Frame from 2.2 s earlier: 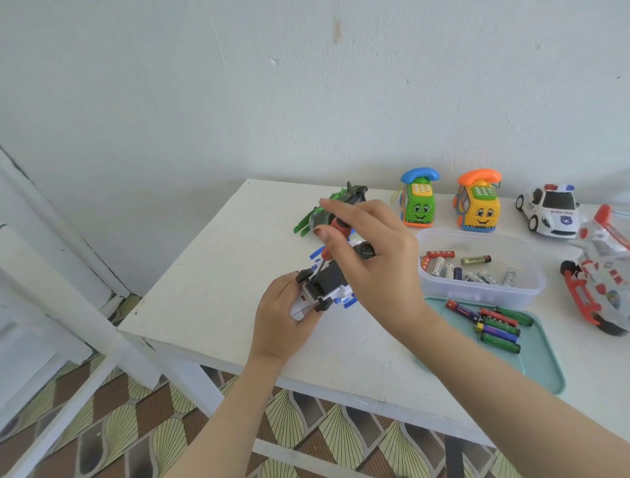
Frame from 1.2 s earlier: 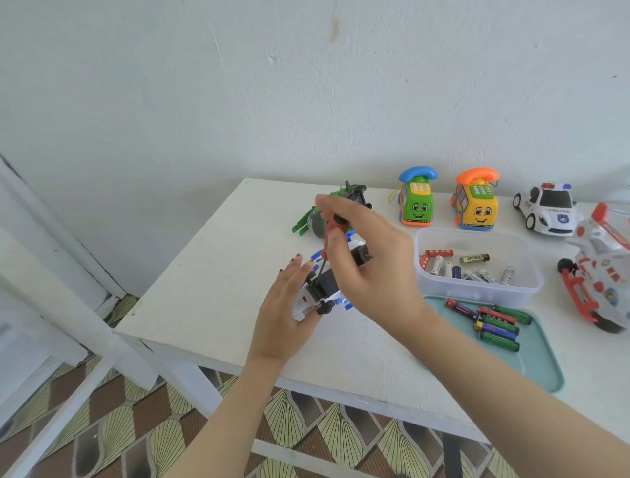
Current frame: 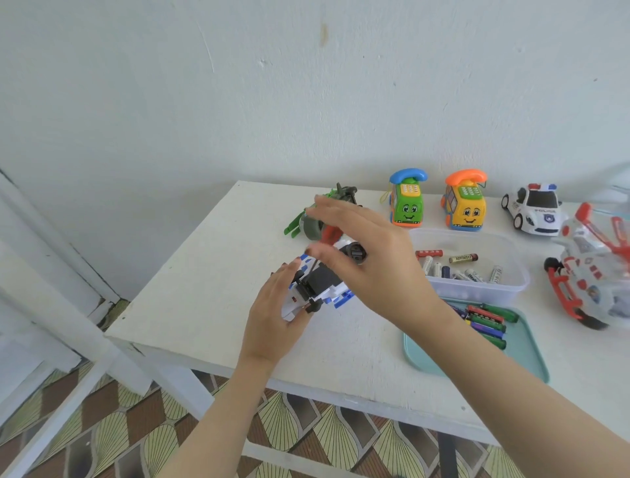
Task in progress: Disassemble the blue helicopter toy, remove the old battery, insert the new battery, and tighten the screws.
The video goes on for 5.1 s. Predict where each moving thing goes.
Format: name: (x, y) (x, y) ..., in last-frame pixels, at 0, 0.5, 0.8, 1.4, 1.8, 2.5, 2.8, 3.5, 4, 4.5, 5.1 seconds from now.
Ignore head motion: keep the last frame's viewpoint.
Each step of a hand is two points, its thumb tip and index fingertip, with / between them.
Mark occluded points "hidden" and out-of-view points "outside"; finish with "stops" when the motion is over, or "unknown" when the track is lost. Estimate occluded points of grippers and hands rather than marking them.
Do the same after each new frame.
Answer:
blue and white toy helicopter: (320, 277) (324, 271) (329, 268) (324, 265) (327, 265) (347, 259) (374, 221) (438, 189) (440, 194) (427, 181) (429, 186)
red-handled screwdriver: (329, 238) (351, 267) (360, 305) (360, 305) (392, 263) (429, 245) (451, 241) (476, 200) (483, 196) (470, 230) (508, 223)
green battery: hidden hidden hidden (320, 273) (325, 274) (347, 266) (377, 230) hidden hidden hidden (428, 194)
white battery: hidden hidden hidden (312, 268) (319, 267) (340, 259) (372, 220) hidden hidden hidden (426, 187)
left hand: (317, 300)/(297, 257) (316, 301)/(294, 258) (324, 300)/(298, 258) (319, 295)/(290, 254) (322, 298)/(293, 254) (326, 287)/(309, 247) (354, 245)/(346, 209) (416, 202)/(423, 169) (414, 210)/(422, 182) (405, 196)/(402, 167) (405, 202)/(408, 175)
right hand: (318, 232)/(314, 211) (349, 264)/(350, 258) (359, 306)/(379, 314) (363, 314)/(380, 325) (391, 270)/(409, 281) (429, 253)/(439, 269) (458, 250)/(458, 257) (452, 207)/(475, 211) (464, 204)/(477, 204) (471, 232)/(471, 241) (505, 229)/(508, 239)

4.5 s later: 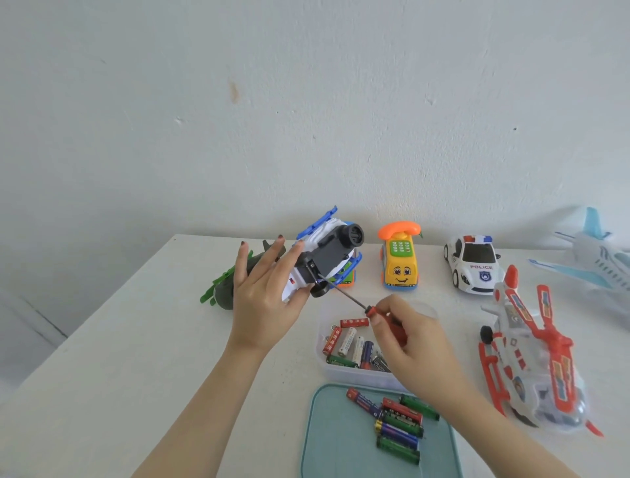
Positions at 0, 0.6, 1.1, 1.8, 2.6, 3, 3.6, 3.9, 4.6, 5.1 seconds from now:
blue and white toy helicopter: (326, 253) (332, 257) (334, 259) (342, 274) (349, 276) (350, 272) (353, 269) (355, 268) (352, 269) (350, 271)
red-handled screwdriver: (372, 312) (415, 302) (407, 298) (410, 305) (416, 311) (416, 315) (403, 315) (404, 305) (416, 297) (408, 300)
green battery: hidden (336, 266) (339, 270) (346, 285) (357, 290) (361, 291) (365, 294) (367, 294) (383, 333) (383, 333)
white battery: hidden (329, 258) (332, 262) (338, 278) (346, 283) (348, 280) (353, 281) (355, 282) (348, 275) (346, 277)
left hand: (304, 270)/(293, 240) (308, 275)/(304, 247) (310, 276)/(309, 251) (320, 289)/(314, 265) (325, 294)/(323, 268) (323, 287)/(328, 269) (324, 290)/(334, 272) (326, 292)/(336, 273) (325, 284)/(327, 261) (326, 290)/(326, 264)
right hand: (372, 315)/(373, 326) (413, 308)/(414, 323) (404, 302)/(405, 317) (416, 308)/(411, 309) (422, 312)/(411, 312) (422, 313)/(412, 317) (417, 328)/(410, 322) (416, 310)/(409, 303) (425, 304)/(416, 297) (414, 299)/(400, 296)

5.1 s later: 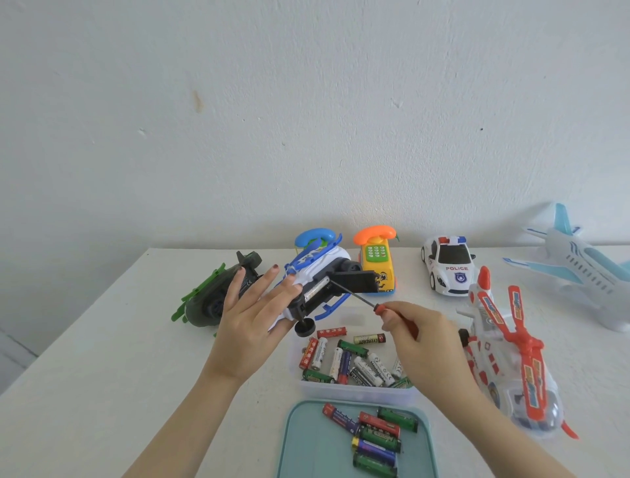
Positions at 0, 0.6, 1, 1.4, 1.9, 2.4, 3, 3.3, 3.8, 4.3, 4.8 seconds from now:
blue and white toy helicopter: (319, 282) (314, 280) (324, 284) (328, 286) (335, 280) (330, 273) (327, 277) (325, 275) (321, 264) (331, 275) (331, 283)
red-handled screwdriver: (380, 309) (387, 331) (378, 305) (377, 313) (377, 331) (358, 338) (364, 339) (358, 339) (357, 344) (367, 313) (367, 308)
white battery: (316, 289) (315, 317) (325, 353) stops
gray and white battery: hidden hidden (317, 291) (323, 294) (329, 289) (326, 280) (320, 286) (318, 284) (320, 275) (324, 284) (334, 296)
left hand: (296, 304)/(294, 276) (287, 298)/(288, 275) (299, 301)/(295, 276) (302, 306)/(303, 283) (310, 301)/(306, 274) (307, 294)/(308, 269) (304, 298)/(297, 271) (301, 298)/(292, 266) (303, 285)/(302, 263) (302, 294)/(300, 269) (295, 301)/(313, 286)
right hand: (385, 308)/(372, 305) (393, 331)/(383, 334) (384, 308)/(378, 309) (380, 312)/(375, 321) (380, 332)/(375, 342) (351, 331)/(360, 343) (359, 337)/(373, 351) (354, 336)/(367, 350) (349, 340)/(358, 355) (361, 310)/(365, 313) (385, 351)/(379, 331)

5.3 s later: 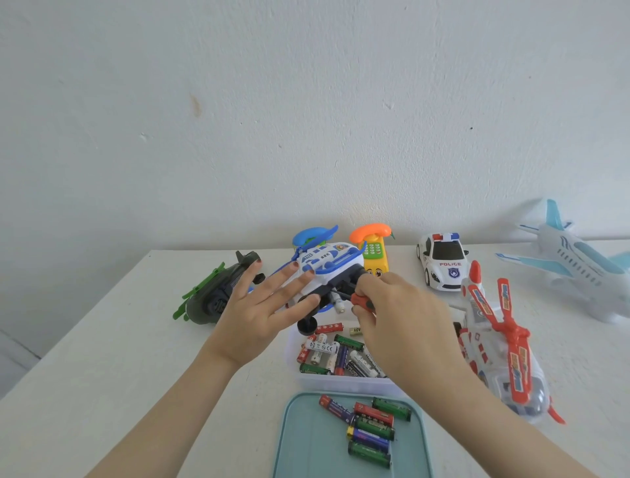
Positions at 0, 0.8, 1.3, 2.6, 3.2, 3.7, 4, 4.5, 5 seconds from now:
blue and white toy helicopter: (326, 276) (275, 275) (208, 328) (199, 393) (181, 392) (179, 388) (180, 388) (179, 389) (203, 388)
red-handled screwdriver: (358, 300) (326, 336) (250, 428) outside stops
red and dark blue battery: (336, 408) (336, 408) hidden (312, 420) hidden hidden hidden hidden (180, 404)
left hand: (292, 295)/(312, 284) (258, 306)/(239, 272) (213, 369)/(166, 332) (196, 436)/(154, 393) (174, 428)/(156, 375) (174, 424)/(153, 375) (173, 426)/(153, 378) (169, 429)/(153, 380) (182, 427)/(158, 378)
right hand: (352, 293)/(354, 290) (330, 325)/(334, 341) (270, 392)/(291, 405) (322, 457)/(319, 440) (196, 409)/(166, 406) (178, 413)/(169, 404) (185, 424)/(177, 411) (192, 441)/(181, 413) (349, 465)/(348, 450)

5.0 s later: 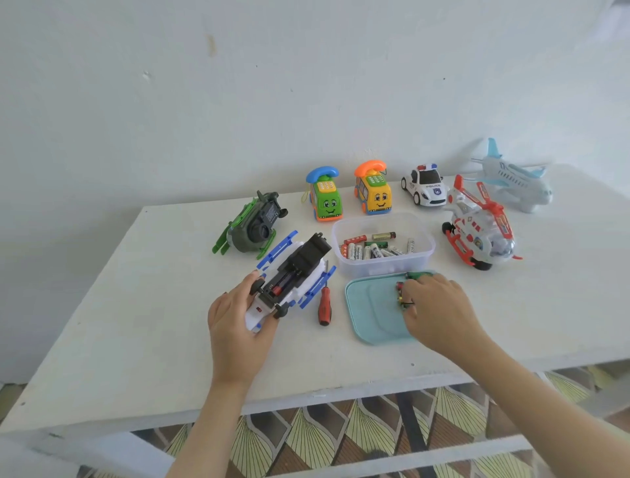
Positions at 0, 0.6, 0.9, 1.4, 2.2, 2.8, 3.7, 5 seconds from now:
blue and white toy helicopter: (290, 277) (290, 280) (290, 278) (279, 280) (282, 274) (288, 277) (282, 278) (274, 275)
green and black battery: (407, 308) (398, 313) (350, 303) (287, 270) (286, 278) (286, 283) (285, 288) (276, 283)
blue battery with yellow end: (415, 299) (415, 299) (415, 299) (415, 299) (415, 299) (372, 289) (290, 272) (269, 276)
right hand: (411, 302)/(406, 297) (404, 306)/(396, 298) (342, 301)/(346, 295) (291, 269)/(286, 261) (299, 301)/(280, 292) (407, 317)/(399, 297) (304, 268)/(302, 265) (295, 286)/(286, 271)

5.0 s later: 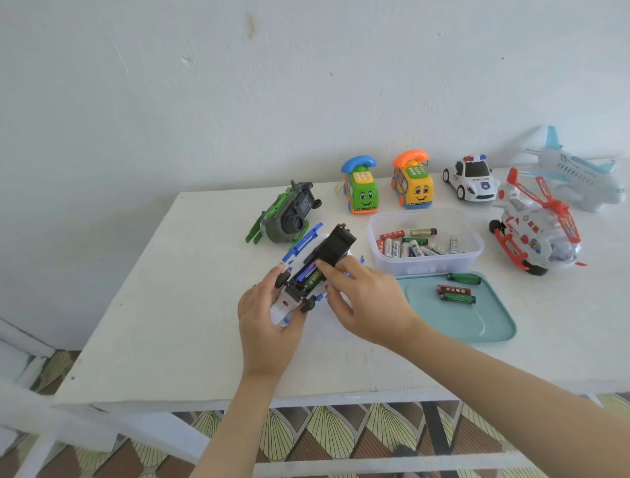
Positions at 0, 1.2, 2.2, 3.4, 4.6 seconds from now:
red-handled screwdriver: hidden hidden (368, 292) (325, 263) (311, 258)
left hand: (310, 300)/(281, 264) (308, 299)/(280, 265) (311, 300)/(282, 272) (308, 300)/(283, 274) (309, 301)/(287, 276)
right hand: (332, 283)/(322, 267) (320, 276)/(316, 277) (365, 278)/(373, 281) (331, 224)/(328, 219) (322, 219)/(295, 193)

